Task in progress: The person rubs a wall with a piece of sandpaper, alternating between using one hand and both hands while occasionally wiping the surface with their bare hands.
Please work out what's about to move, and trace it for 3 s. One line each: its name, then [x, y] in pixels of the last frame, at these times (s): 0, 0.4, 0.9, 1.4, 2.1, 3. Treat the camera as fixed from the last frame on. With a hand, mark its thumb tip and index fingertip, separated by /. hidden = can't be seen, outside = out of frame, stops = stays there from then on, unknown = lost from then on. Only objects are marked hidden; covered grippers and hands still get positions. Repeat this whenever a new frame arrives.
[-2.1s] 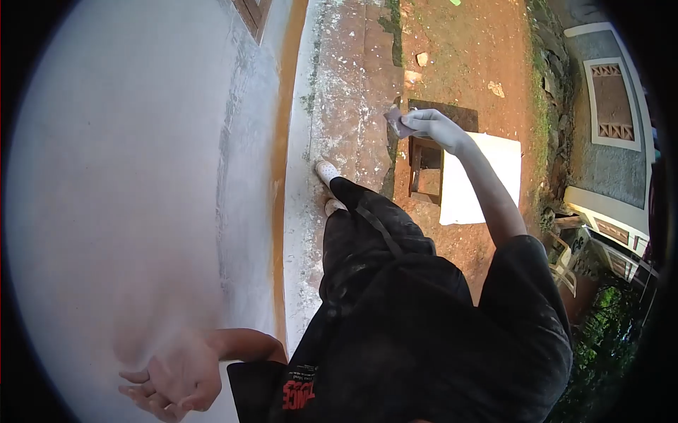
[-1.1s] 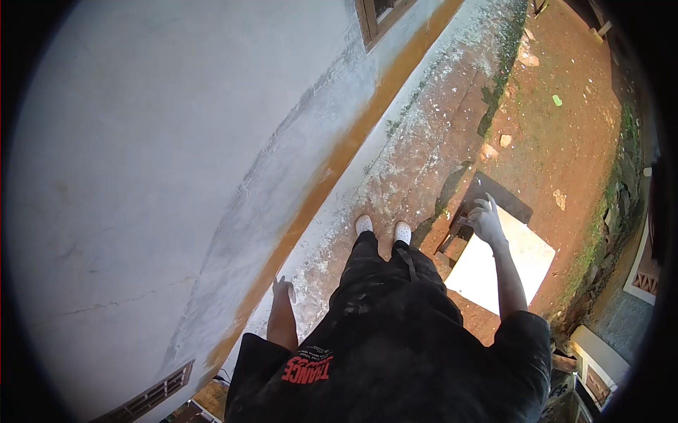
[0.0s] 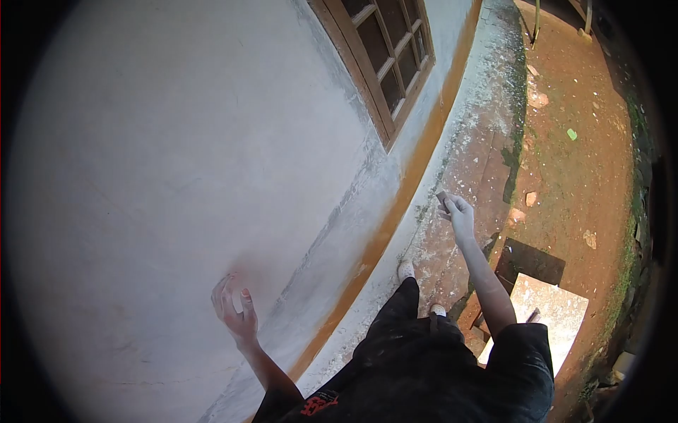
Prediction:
small folded piece of sandpaper: [443, 199] [372, 162] hidden hidden hidden hidden
left hand: [244, 289]/[234, 278] [210, 247]/[188, 242] [220, 234]/[197, 235] [221, 228]/[199, 232] [222, 224]/[201, 227] [224, 221]/[206, 223]
right hand: [447, 200]/[442, 197] [367, 160]/[370, 155] [355, 174]/[364, 161] [348, 187]/[356, 171] [349, 188]/[358, 173] [354, 153]/[364, 136]

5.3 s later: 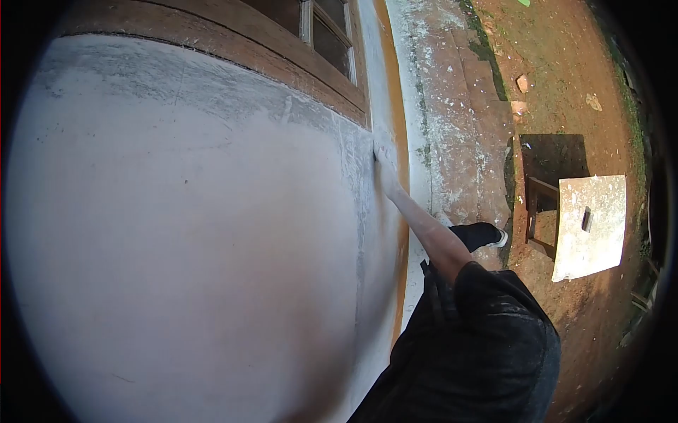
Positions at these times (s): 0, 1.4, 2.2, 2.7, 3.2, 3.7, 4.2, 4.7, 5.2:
small folded piece of sandpaper: hidden hidden hidden hidden hidden hidden hidden [347, 188] [335, 122]

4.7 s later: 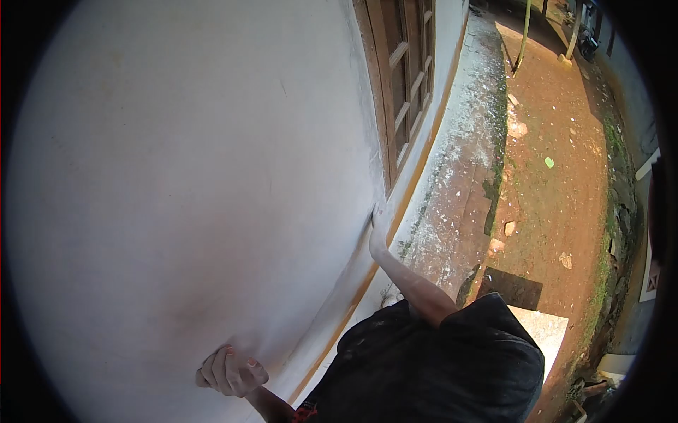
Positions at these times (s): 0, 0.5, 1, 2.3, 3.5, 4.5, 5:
small folded piece of sandpaper: [375, 215] [385, 179] [494, 247] [531, 250] [366, 43] [301, 97] [333, 63]
left hand: [247, 358]/[227, 348] [254, 336]/[218, 339] [390, 214]/[375, 185] [429, 237]/[404, 227] [141, 414]/[106, 408] [154, 414]/[107, 406] [154, 411]/[108, 407]
right hand: [378, 199]/[371, 186] [383, 174]/[382, 171] [498, 243]/[496, 247] [535, 245]/[532, 249] [371, 63]/[362, 41] [296, 152]/[303, 83] [319, 94]/[329, 50]

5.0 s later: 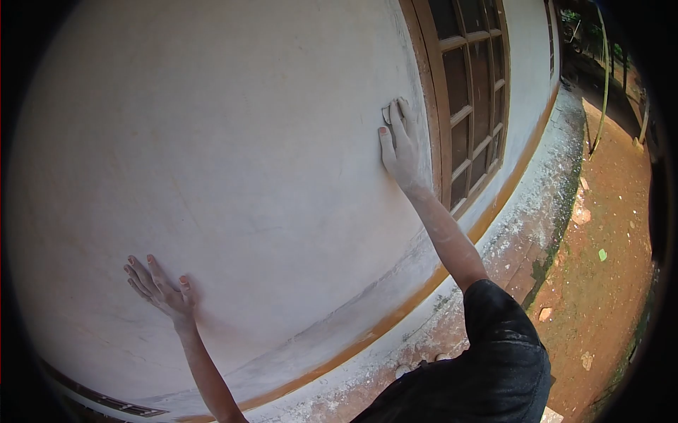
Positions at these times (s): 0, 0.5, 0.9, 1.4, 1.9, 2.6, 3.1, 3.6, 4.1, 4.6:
small folded piece of sandpaper: [394, 112] [392, 116] [372, 130] [408, 106] [382, 121] [380, 126] [338, 144] [278, 179] [227, 223] [235, 220]
left hand: [181, 275]/[147, 253] [181, 275]/[147, 253] [183, 274]/[149, 254] [183, 272]/[149, 254] [183, 272]/[148, 254] [182, 274]/[148, 255] [179, 275]/[149, 256] [178, 278]/[147, 258] [176, 281]/[144, 261] [174, 301]/[141, 283]
right hand: [383, 129]/[393, 103] [378, 138]/[384, 113] [356, 159]/[374, 120] [379, 142]/[391, 107] [381, 146]/[388, 112] [354, 158]/[368, 121] [326, 182]/[342, 139] [281, 212]/[289, 168] [233, 264]/[229, 223] [236, 262]/[231, 223]

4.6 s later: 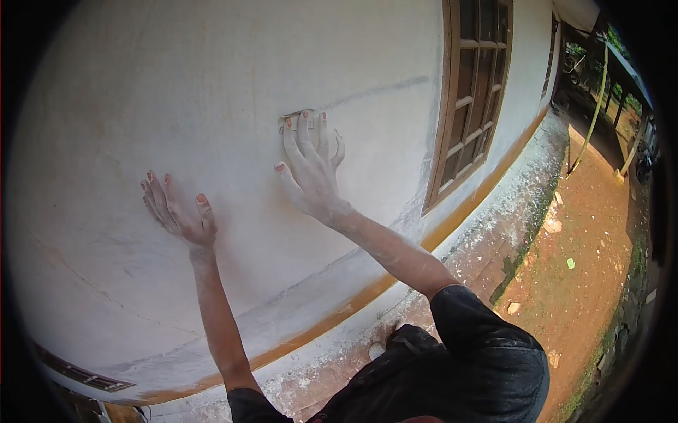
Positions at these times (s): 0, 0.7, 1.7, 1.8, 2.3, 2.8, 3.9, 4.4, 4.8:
small folded piece of sandpaper: [296, 122] [297, 122] [320, 114] [263, 134] [252, 141] [211, 162] [204, 172] [126, 230] [121, 228]
left hand: [206, 196]/[168, 171] [346, 132]/[304, 117] [350, 123]/[302, 118] [320, 124]/[268, 129] [292, 146]/[239, 149] [260, 159]/[209, 161] [222, 186]/[174, 187] [170, 214]/[132, 222] [160, 231]/[127, 223]
right hand: [283, 164]/[291, 124] [412, 71]/[404, 43] [424, 28]/[418, 14] stops

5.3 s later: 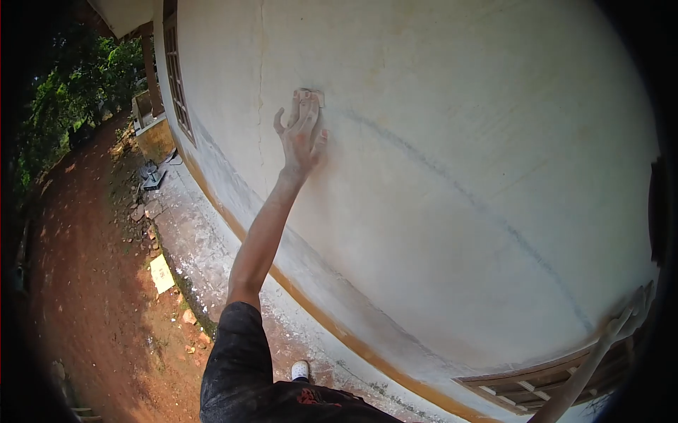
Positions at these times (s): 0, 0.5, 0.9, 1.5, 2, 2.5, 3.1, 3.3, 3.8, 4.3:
small folded piece of sandpaper: [310, 98] [335, 112] [294, 95] [270, 78] [348, 117] [295, 101] [314, 128] [356, 190] [413, 421] [421, 422]
left hand: [323, 126]/[309, 97] [324, 135]/[318, 102] [300, 116]/[288, 90] [284, 96]/[272, 78] [328, 131]/[321, 99] [311, 106]/[295, 96] [320, 131]/[313, 126] [360, 202]/[352, 196] [412, 417]/[411, 413] [412, 418]/[417, 419]

